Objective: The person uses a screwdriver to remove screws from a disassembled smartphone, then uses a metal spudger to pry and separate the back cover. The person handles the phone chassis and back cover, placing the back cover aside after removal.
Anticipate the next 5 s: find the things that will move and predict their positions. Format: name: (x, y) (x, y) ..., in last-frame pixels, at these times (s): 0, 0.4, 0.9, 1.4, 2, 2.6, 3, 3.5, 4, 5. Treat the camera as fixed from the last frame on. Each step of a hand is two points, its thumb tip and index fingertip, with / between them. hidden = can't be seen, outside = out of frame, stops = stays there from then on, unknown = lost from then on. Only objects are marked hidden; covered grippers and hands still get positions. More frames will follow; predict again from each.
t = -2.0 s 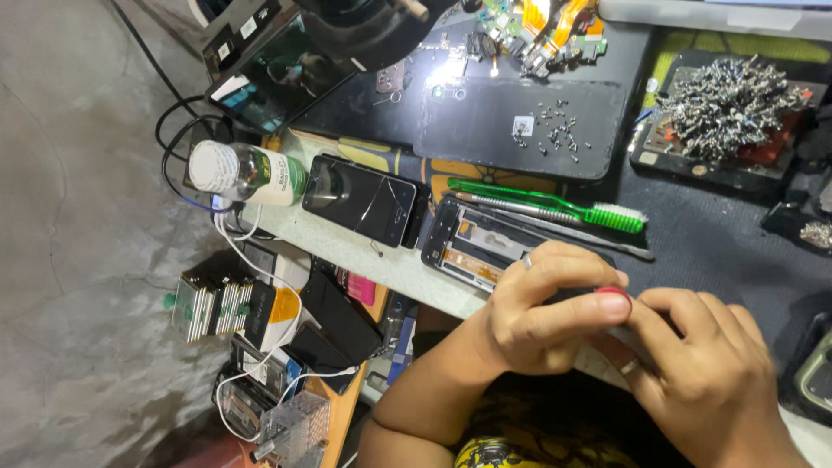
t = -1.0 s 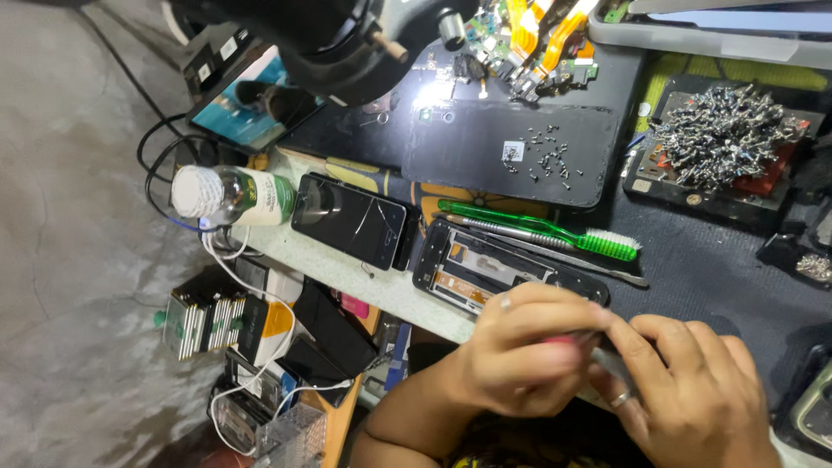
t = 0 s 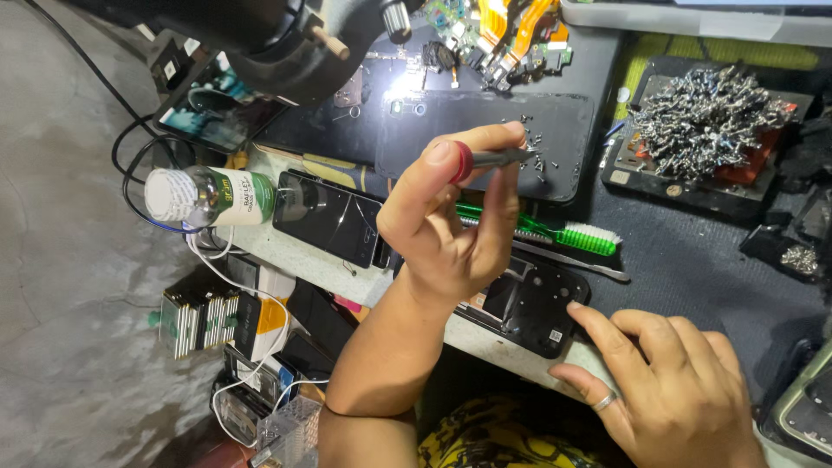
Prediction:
red-capped precision screwdriver: (491, 159) (490, 160) (462, 204) (520, 301) (525, 302) (522, 304) (517, 313) (522, 323) (480, 345) (540, 367)
left hand: (503, 169)/(439, 156) (502, 170)/(435, 153) (478, 218)/(376, 172) (524, 315)/(445, 244) (535, 320)/(456, 256) (534, 324)/(453, 258) (537, 330)/(450, 275) (551, 333)/(465, 293) (511, 347)/(422, 327) (565, 361)/(527, 386)
right hand: (561, 375)/(582, 311) (561, 376)/(582, 311) (589, 367)/(615, 324) (629, 384)/(628, 330) (632, 356)/(618, 341) (628, 359)/(614, 342) (610, 356)/(608, 346) (604, 358)/(603, 349) (599, 355)/(601, 345) (596, 358)/(603, 356)

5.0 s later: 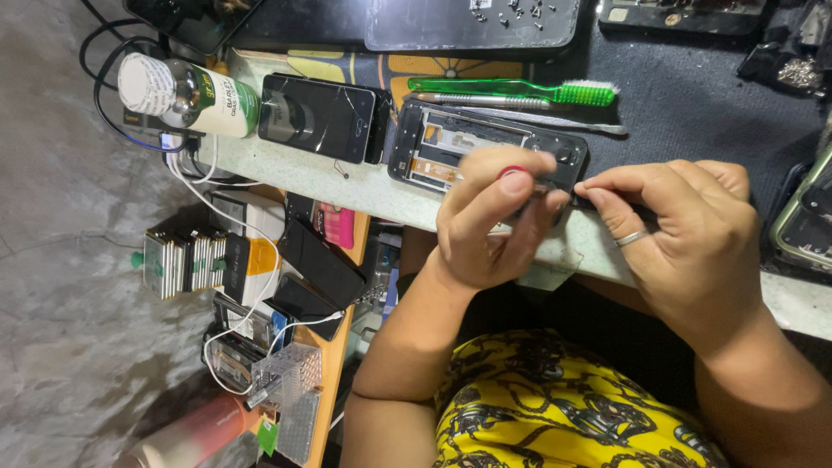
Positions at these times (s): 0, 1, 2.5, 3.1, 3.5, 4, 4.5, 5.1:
red-capped precision screwdriver: (533, 183) (555, 186) (564, 187) (572, 196) (560, 200) (507, 198) (465, 195) outside
left hand: (559, 193)/(519, 179) (575, 199)/(559, 183) (571, 203)/(587, 189) (555, 216)/(580, 204) (558, 216)/(583, 208) (525, 202)/(483, 193) (505, 198)/(403, 184) outside
right hand: (591, 194)/(598, 192) (591, 195)/(598, 191) (589, 195)/(600, 188) (593, 196)/(601, 178) (612, 51)/(615, 57) outside outside outside

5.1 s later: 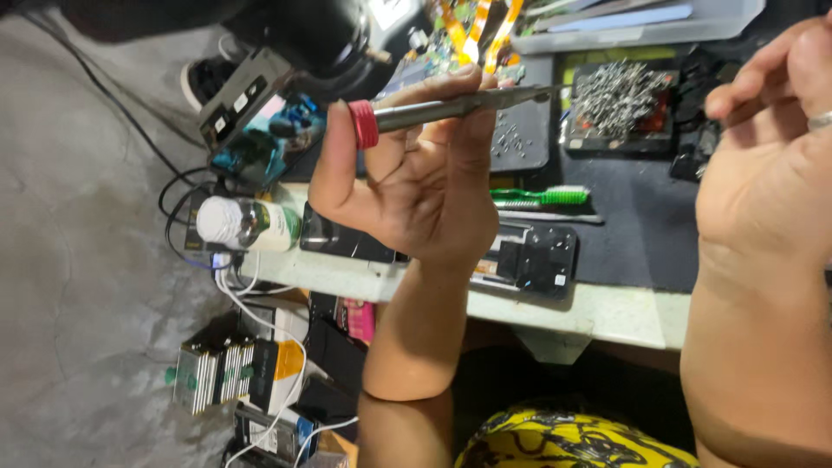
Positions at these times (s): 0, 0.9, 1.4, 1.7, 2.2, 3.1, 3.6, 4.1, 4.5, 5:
red-capped precision screwdriver: (449, 108) (493, 98) (488, 101) (478, 103) (375, 161) (412, 155) (443, 141) (450, 140) (449, 140) (429, 140)
left hand: (463, 139)/(342, 132) (511, 110)/(425, 110) (508, 113)/(416, 114) (500, 116)/(400, 123) (403, 163)/(315, 177) (434, 167)/(351, 158) (454, 155)/(405, 127) (463, 152)/(418, 123) (462, 152)/(415, 124) (443, 151)/(373, 137)
right hand: (793, 60)/(791, 61) (606, 53)/(615, 39) (618, 62)/(621, 43) (601, 44)/(618, 41) (503, 131)/(516, 129) (495, 128)/(496, 121) (508, 138)/(502, 127) (505, 140)/(499, 128) (507, 139)/(500, 127) (494, 153)/(490, 125)

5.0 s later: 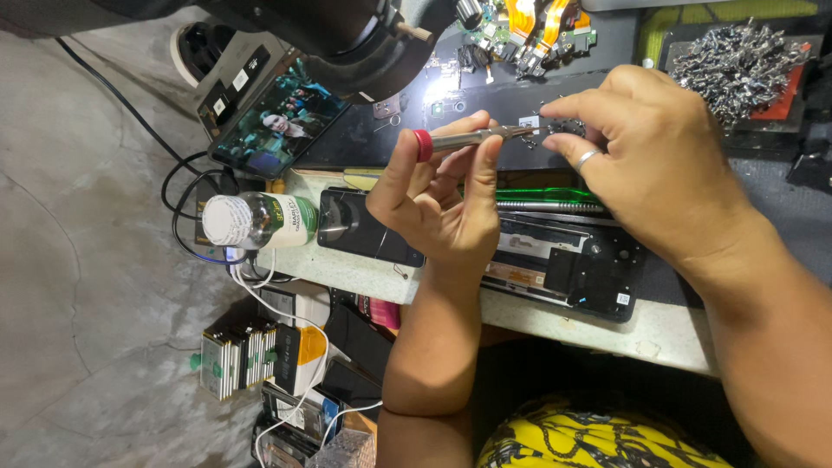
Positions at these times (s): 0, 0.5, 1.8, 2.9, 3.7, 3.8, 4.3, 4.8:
red-capped precision screwdriver: (476, 138) (472, 137) (478, 279) (550, 313) (512, 293) (511, 287) (535, 304) (558, 344)
left hand: (491, 149)/(405, 137) (488, 148)/(396, 138) (484, 284)/(410, 263) (561, 318)/(496, 297) (518, 299)/(452, 271) (514, 293)/(448, 262) (530, 306)/(468, 281) (568, 343)/(507, 355)
right hand: (555, 150)/(553, 114) (552, 142)/(554, 123) (639, 294)/(644, 268) (630, 351)/(629, 322) (620, 353)/(621, 328) (623, 357)/(623, 329) (638, 340)/(631, 322) (634, 347)/(638, 329)

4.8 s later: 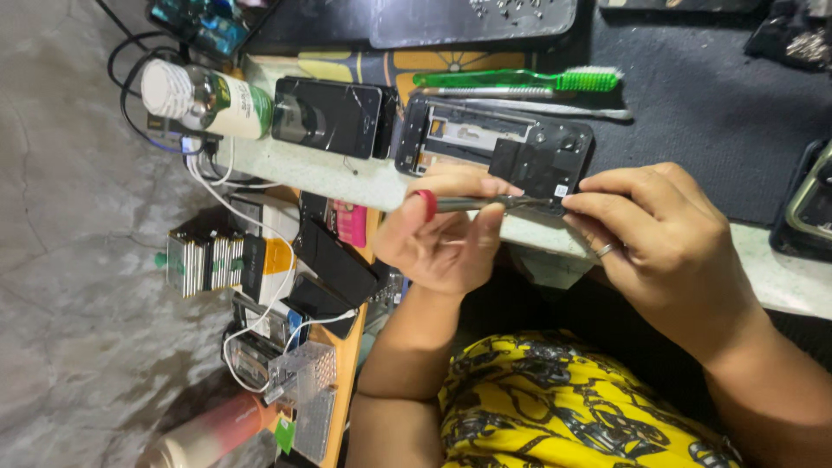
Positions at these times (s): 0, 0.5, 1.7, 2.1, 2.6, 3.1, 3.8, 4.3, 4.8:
red-capped precision screwdriver: (478, 203) (497, 203) (503, 214) (502, 213) (489, 206) (487, 189) (487, 201) stops
left hand: (497, 213)/(415, 200) (517, 207)/(449, 192) (525, 212)/(464, 211) (524, 212)/(461, 210) (509, 209)/(434, 200) (491, 199)/(410, 152) (509, 212)/(418, 184) (520, 205)/(425, 174) (514, 200)/(459, 179)
right hand: (572, 226)/(574, 202) (574, 221)/(576, 199) (588, 235)/(567, 206) (586, 236)/(563, 207) (567, 229)/(569, 206) (567, 229)/(574, 210) (570, 219)/(578, 207) (571, 212)/(578, 194) (569, 219)/(577, 185)

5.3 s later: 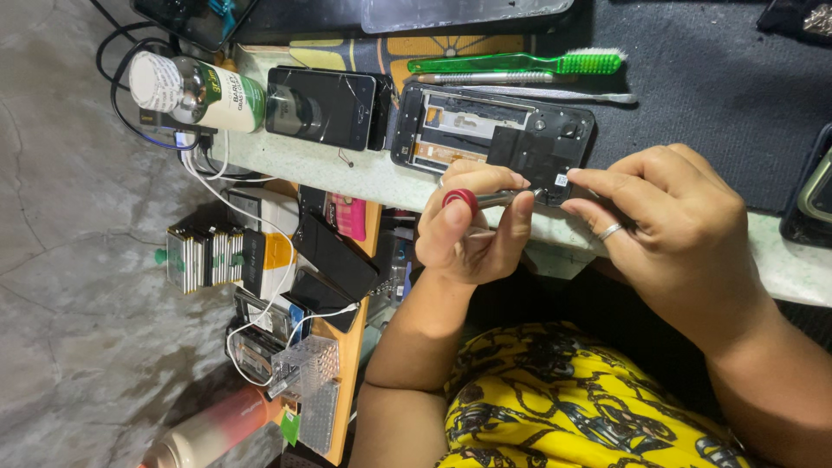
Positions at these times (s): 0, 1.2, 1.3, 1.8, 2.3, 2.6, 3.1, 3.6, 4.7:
red-capped precision screwdriver: (494, 199) (484, 175) (489, 177) (506, 183) (503, 183) (494, 173) (483, 131) (461, 163) (406, 139)
left hand: (529, 195)/(455, 196) (514, 183)/(427, 160) (516, 188)/(430, 169) (541, 186)/(479, 173) (536, 185)/(473, 176) (521, 175)/(436, 154) (502, 134)/(426, 80) (475, 161)/(383, 138) (406, 134)/(338, 98)
right hand: (571, 209)/(581, 176) (567, 203)/(571, 167) (567, 203)/(572, 166) (569, 202)/(573, 168) (570, 203)/(574, 168) (569, 201)/(573, 169) (569, 201)/(575, 172) (571, 198)/(577, 170) (565, 202)/(553, 162)

